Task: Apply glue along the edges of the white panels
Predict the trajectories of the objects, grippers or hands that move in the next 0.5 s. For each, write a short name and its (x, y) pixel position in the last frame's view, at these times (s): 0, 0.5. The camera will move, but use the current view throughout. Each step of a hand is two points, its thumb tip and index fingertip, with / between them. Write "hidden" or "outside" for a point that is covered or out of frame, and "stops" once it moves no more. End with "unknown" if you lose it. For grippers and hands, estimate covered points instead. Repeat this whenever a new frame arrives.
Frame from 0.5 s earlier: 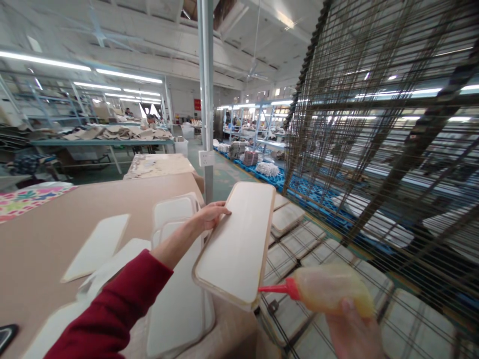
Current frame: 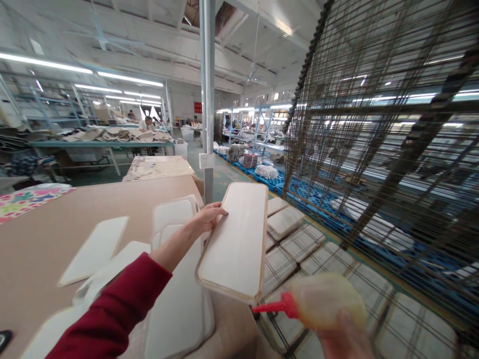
glue bottle with red nozzle: (323, 302) (331, 261)
white rounded panel with beige edge: (237, 239) (236, 251)
right hand: (341, 307)/(328, 286) (342, 267)/(342, 254)

